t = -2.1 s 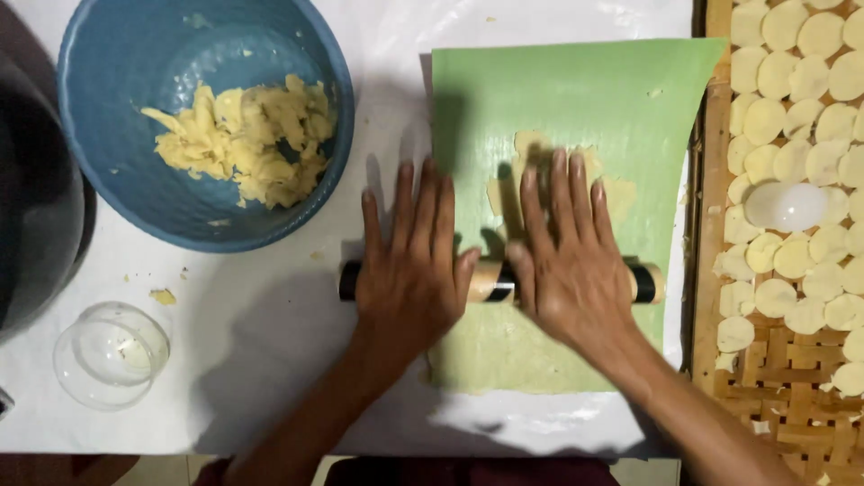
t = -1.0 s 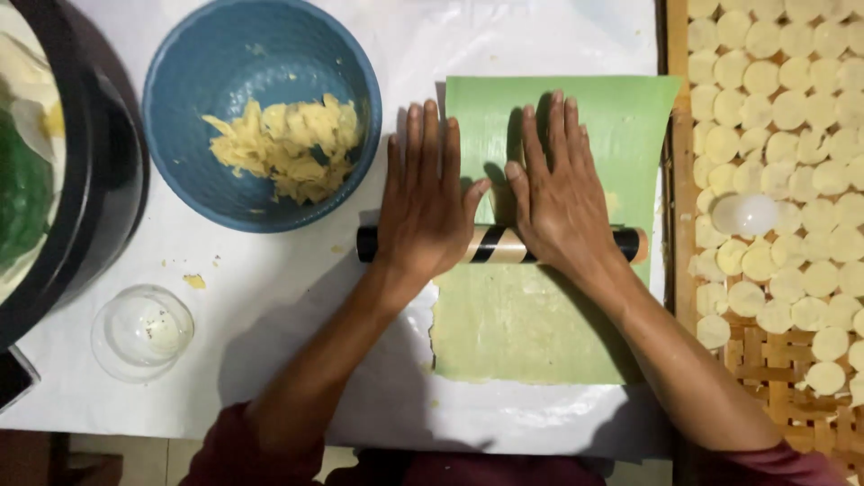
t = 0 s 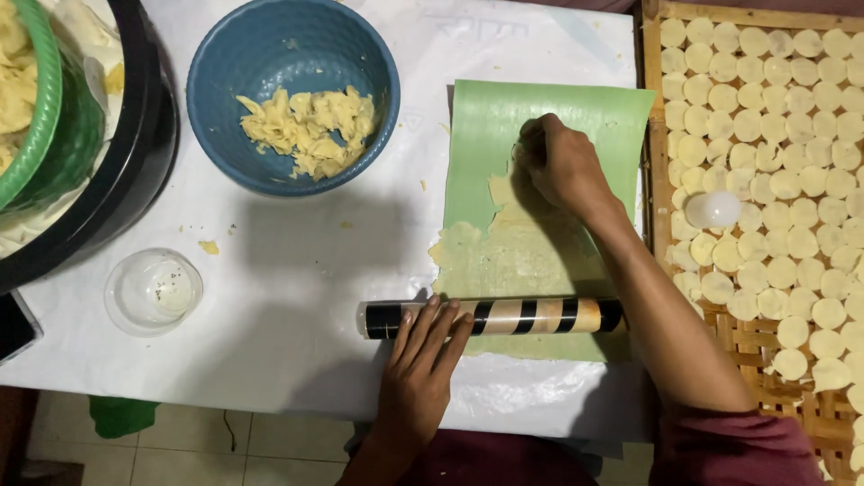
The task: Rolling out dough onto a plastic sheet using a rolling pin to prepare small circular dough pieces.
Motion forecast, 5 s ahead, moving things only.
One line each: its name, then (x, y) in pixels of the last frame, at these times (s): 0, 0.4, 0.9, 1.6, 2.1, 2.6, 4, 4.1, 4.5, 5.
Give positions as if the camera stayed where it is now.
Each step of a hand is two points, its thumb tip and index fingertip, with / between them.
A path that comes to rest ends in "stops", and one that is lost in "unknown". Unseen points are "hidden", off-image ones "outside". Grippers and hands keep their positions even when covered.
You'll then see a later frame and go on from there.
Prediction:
black-striped wooden rolling pin: (494, 317) (492, 323) (493, 315) (492, 280) (489, 250) (503, 227) (448, 314) stops
green plastic sheet: (540, 223) (540, 223) (540, 223) (540, 223) (540, 223) (540, 223) (505, 216) (498, 228) stops
thin rolled-out dough sheet: (529, 277) (529, 277) (529, 277) (529, 277) (529, 277) (529, 277) (503, 266) (500, 273) stops
small thin dough scrap: (520, 151) (507, 209) hidden hidden hidden hidden hidden hidden hidden hidden
small flat dough scrap: hidden hidden (539, 177) (539, 177) (539, 177) (539, 177) (539, 177) (539, 177) (532, 176) (646, 223)
left hand: (433, 340)/(470, 317) (434, 342)/(470, 320) (463, 330)/(468, 298) (476, 262)/(456, 214) (476, 213)/(443, 155) (495, 172)/(460, 126) (454, 341)/(429, 316) (455, 343)/(433, 312) (455, 339)/(438, 311) (452, 334)/(435, 298)
right hand: (532, 157)/(531, 131) (523, 227)/(510, 203) (488, 278)/(474, 262) (495, 268)/(508, 215) (492, 212)/(504, 156) (522, 150)/(534, 109) (553, 79)/(558, 76) (552, 86)/(546, 65) (519, 167)/(518, 158) (610, 208)/(605, 202)

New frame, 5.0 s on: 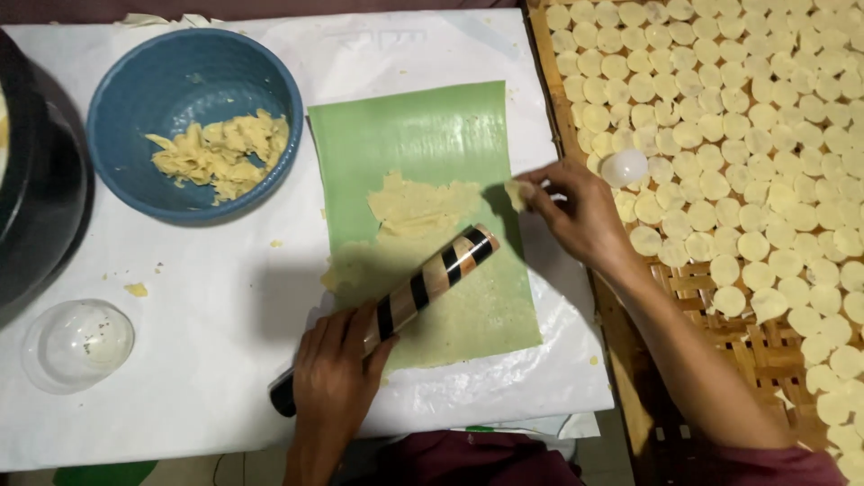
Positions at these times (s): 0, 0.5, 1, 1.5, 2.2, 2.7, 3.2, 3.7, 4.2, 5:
black-striped wooden rolling pin: (385, 319) (378, 322) (460, 318) (450, 297) (443, 292) (449, 309) (462, 358) (442, 265) (455, 326) (464, 321)
small flat dough scrap: (517, 194) (523, 306) hidden hidden hidden hidden hidden hidden hidden hidden
torn dough flap: hidden hidden hidden hidden hidden hidden hidden hidden (461, 210) (450, 192)
left hand: (395, 336)/(372, 304) (385, 345)/(363, 311) (447, 341)/(445, 300) (448, 292)/(429, 235) (450, 284)/(423, 236) (469, 317)/(435, 268) (486, 421)/(462, 359) (457, 217)/(418, 167) (486, 354)/(455, 300) (488, 350)/(470, 299)
right hand: (526, 189)/(522, 184) (511, 296)/(494, 278) (581, 242)/(568, 225) (497, 238)/(496, 183) (497, 237)/(499, 185) (503, 276)/(511, 221) (531, 380)/(544, 328) (492, 193)/(509, 143) (523, 309)/(530, 257) (490, 195)/(461, 172)

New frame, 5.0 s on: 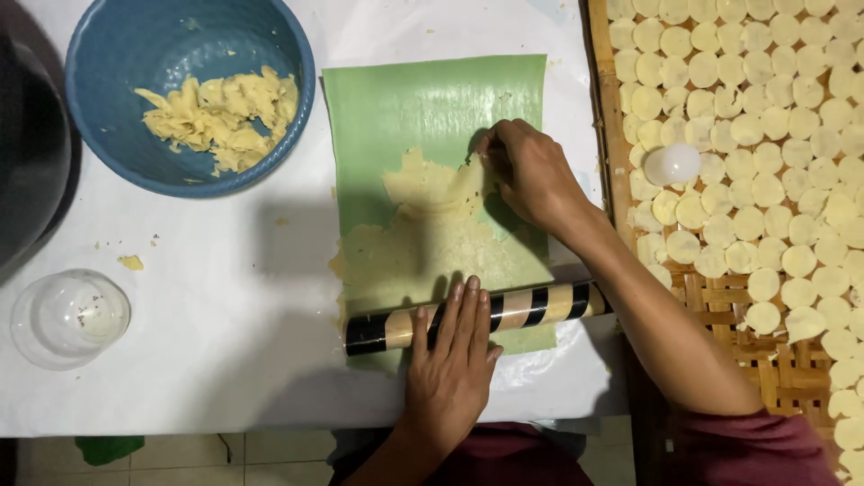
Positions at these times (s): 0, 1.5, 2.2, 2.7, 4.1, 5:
black-striped wooden rolling pin: (479, 315) (480, 292) (476, 268) (482, 259) (444, 307) (444, 310)
torn dough flap: (473, 173) (491, 249) hidden hidden hidden hidden
thin dough strip: hidden hidden hidden (407, 189) (430, 180) (429, 129)
left hand: (502, 345)/(488, 292) (493, 308)/(479, 279) (490, 255)/(470, 209) (497, 266)/(470, 207) (432, 338)/(404, 302) (439, 334)/(411, 306)
right hand: (515, 178)/(485, 151) (503, 246)/(506, 239) (534, 260)/(529, 243) (517, 264)/(530, 208) (468, 179)/(450, 144) (449, 119)/(444, 107)

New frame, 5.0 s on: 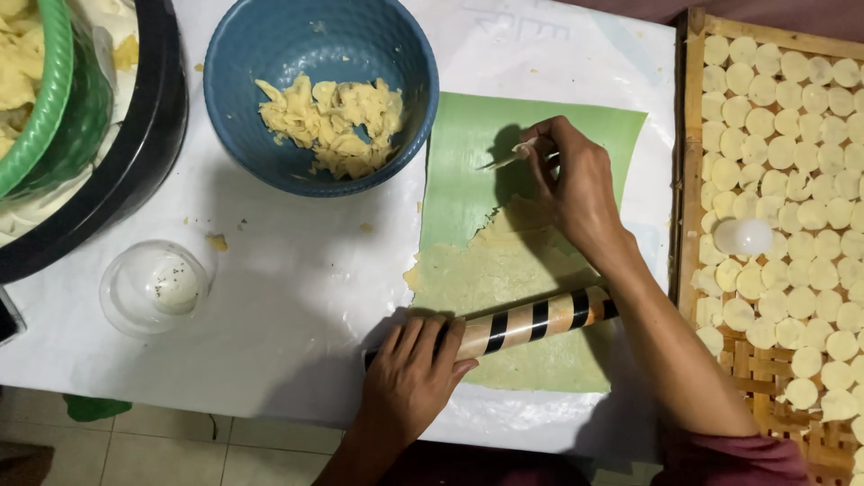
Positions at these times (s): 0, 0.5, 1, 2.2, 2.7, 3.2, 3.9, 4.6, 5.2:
black-striped wooden rolling pin: (491, 332) (496, 331) (498, 332) (499, 291) (497, 275) (498, 310) (509, 297) (517, 319) (518, 260)
thin dough strip: (510, 155) (452, 238) (453, 241) hidden hidden hidden hidden hidden hidden
left hand: (482, 355)/(458, 323) (480, 356)/(455, 322) (479, 358)/(457, 325) (465, 270)/(439, 214) (470, 243)/(442, 189) (473, 331)/(470, 292) (497, 271)/(475, 210) (509, 329)/(490, 274) (510, 232)/(491, 183)
right hand: (529, 150)/(528, 138) (463, 225)/(463, 216) (460, 223)/(464, 208) (495, 260)/(498, 202) (485, 219)/(505, 156) (533, 218)/(551, 164) (532, 261)/(538, 207) (537, 320)/(552, 266) (530, 181)/(537, 166)

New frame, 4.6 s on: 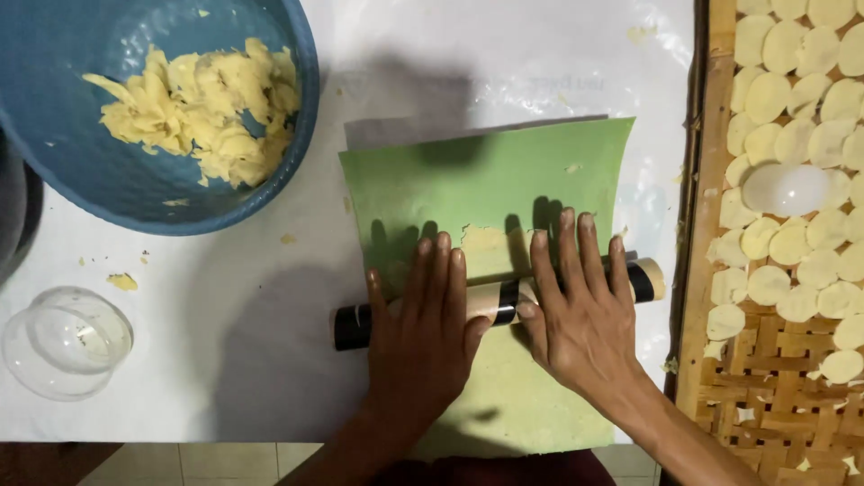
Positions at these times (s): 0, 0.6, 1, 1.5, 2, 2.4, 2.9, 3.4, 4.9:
black-striped wooden rolling pin: (497, 304) (494, 231) (489, 203) (492, 174) (499, 177) (476, 186) (505, 171) (583, 234) (545, 261)
small lump of dough: hidden hidden hidden hidden (244, 35) (483, 98) (571, 240) hidden hidden
left hand: (489, 313)/(458, 253) (477, 199)/(442, 139) (467, 234)/(455, 184) (440, 235)/(434, 226) (454, 216)/(449, 202) (461, 216)/(457, 163) (468, 213)/(462, 160) (530, 269)/(542, 214) (525, 297)/(494, 240)
right hand: (522, 302)/(537, 234) (502, 124)/(514, 97) (505, 63)/(521, 59) (288, 71)/(289, 65) (254, 26)/(228, 18) (496, 102)/(492, 65) (575, 240)/(577, 220) (585, 302)/(573, 246) (545, 238)/(552, 166)

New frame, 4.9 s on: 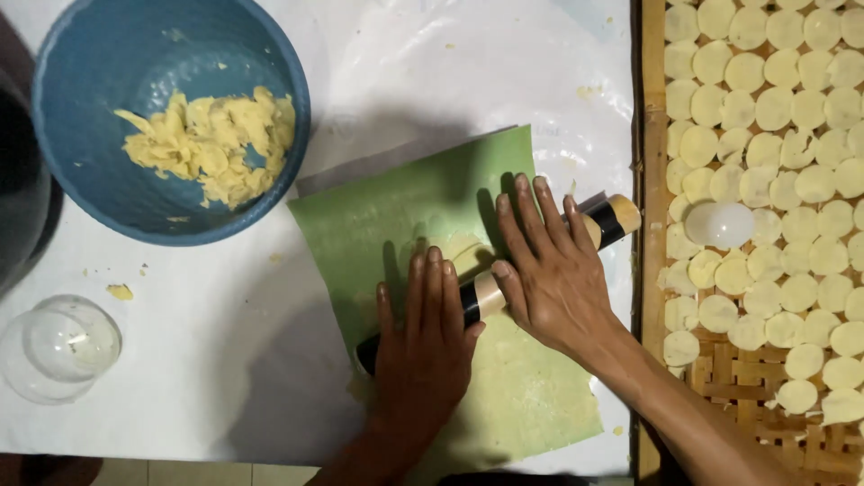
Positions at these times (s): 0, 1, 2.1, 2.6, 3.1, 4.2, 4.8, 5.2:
black-striped wooden rolling pin: (497, 286) (486, 224) (515, 317) (510, 308) (468, 352) (471, 259) (477, 290) (463, 250)
green plastic sheet: (452, 308) (468, 299) (468, 287) stops
thin rolled-out dough sheet: (486, 364) (481, 352) (477, 345) stops
left hand: (482, 322)/(449, 265) (460, 265)/(437, 221) (515, 346)/(482, 287) (517, 328)/(466, 260) (442, 365)/(469, 333) (526, 199)/(487, 121) (485, 304)/(474, 252) (499, 200)/(459, 115)
right hand: (495, 264)/(500, 198) (468, 151)/(479, 124) (555, 310)/(562, 248) (526, 276)/(534, 208) (556, 375)/(569, 330) (556, 205)/(584, 138) (515, 304)/(546, 246) (522, 201)/(534, 131)

